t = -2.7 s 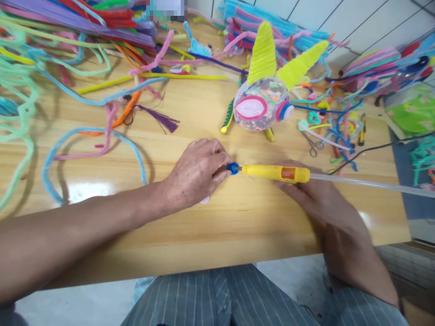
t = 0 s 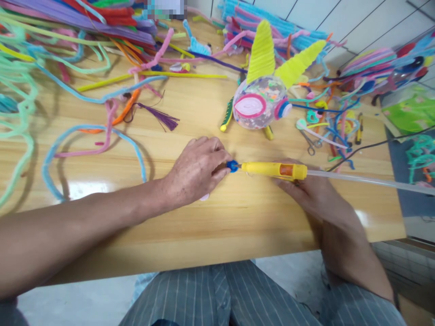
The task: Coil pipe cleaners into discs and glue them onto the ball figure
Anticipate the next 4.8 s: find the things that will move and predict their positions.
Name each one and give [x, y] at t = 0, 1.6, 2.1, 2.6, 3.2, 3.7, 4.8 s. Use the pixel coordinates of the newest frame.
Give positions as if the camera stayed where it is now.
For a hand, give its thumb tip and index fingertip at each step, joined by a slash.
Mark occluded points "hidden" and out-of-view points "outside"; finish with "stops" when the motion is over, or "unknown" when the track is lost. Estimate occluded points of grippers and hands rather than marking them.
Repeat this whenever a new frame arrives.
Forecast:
yellow hot glue gun: [275, 169] outside [425, 165] [401, 166] stops
small pink pipe cleaner disc: [205, 197] [205, 197] [205, 197] [205, 197] [203, 196] [242, 172] [230, 164]
right hand: [276, 178]/[268, 173] outside [394, 164]/[398, 169] unknown

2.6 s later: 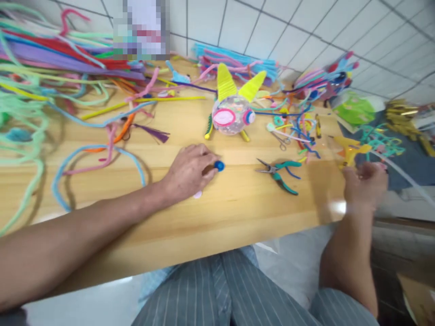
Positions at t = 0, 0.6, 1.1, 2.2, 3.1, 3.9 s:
small pink pipe cleaner disc: [198, 195] [195, 194] [224, 167] [216, 164] stops

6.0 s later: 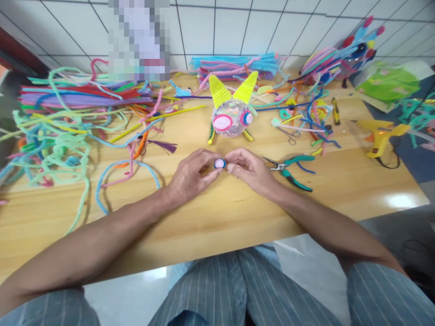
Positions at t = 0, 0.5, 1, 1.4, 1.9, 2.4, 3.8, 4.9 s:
blue pipe cleaner disc: [220, 164] [225, 167] [224, 165] [226, 163] [226, 165] [225, 165] [227, 163] [226, 172]
small pink pipe cleaner disc: [219, 164] [225, 167] [224, 167] [226, 166] [226, 168] [225, 167] [227, 166] hidden
left hand: [221, 169]/[222, 162] [225, 176]/[226, 164] [222, 172]/[224, 168] [223, 169]/[222, 165] [224, 171]/[221, 169] [225, 171]/[222, 169] [225, 170]/[223, 168] [226, 177]/[230, 164]

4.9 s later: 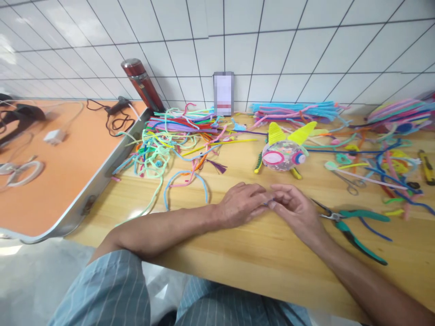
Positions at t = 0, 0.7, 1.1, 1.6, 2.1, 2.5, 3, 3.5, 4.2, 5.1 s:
left hand: [268, 208]/[274, 196] [270, 208]/[271, 198] [270, 211]/[273, 197] [269, 209]/[271, 198] [270, 214]/[264, 198] [260, 194]/[266, 192] [272, 225]/[285, 206] [268, 203]/[268, 205] [261, 184]/[261, 186] [256, 180]/[255, 184]
right hand: [269, 200]/[271, 190] [267, 200]/[269, 191] [268, 201]/[269, 191] [267, 201]/[268, 192] [276, 200]/[278, 190] [278, 210]/[272, 203] [270, 244]/[260, 217] [269, 213]/[267, 201] [278, 203]/[271, 207] [355, 191]/[347, 200]

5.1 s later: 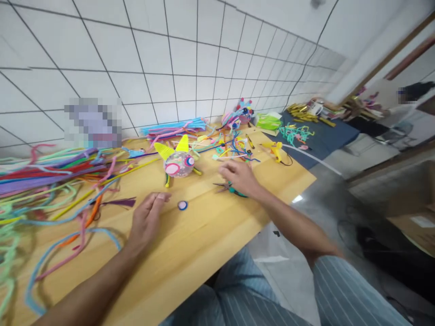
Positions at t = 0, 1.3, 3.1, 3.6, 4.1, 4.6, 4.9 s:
yellow hot glue gun: [275, 149] [272, 147] [221, 154] [216, 154] [208, 167] [198, 178] [198, 178]
left hand: [161, 196]/[166, 199] [181, 207]/[181, 207] [181, 208]/[181, 204] [171, 191]/[156, 173] [183, 176]/[171, 158] [186, 177]/[171, 161] [186, 176]/[171, 162]
right hand: [218, 169]/[220, 175] [269, 149]/[279, 152] [222, 162]/[227, 163] [214, 164]/[211, 162] [212, 173]/[205, 167] [208, 180]/[196, 171] [209, 179]/[197, 169]

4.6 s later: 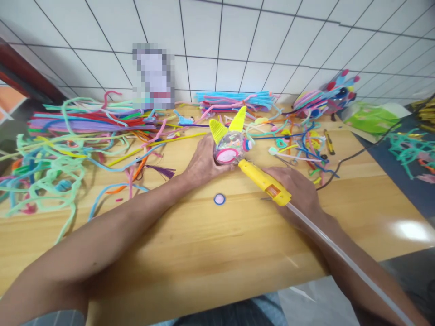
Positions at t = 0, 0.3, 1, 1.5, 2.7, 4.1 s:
yellow hot glue gun: [265, 183] [264, 180] [261, 180] [260, 180] [259, 179] [364, 166]

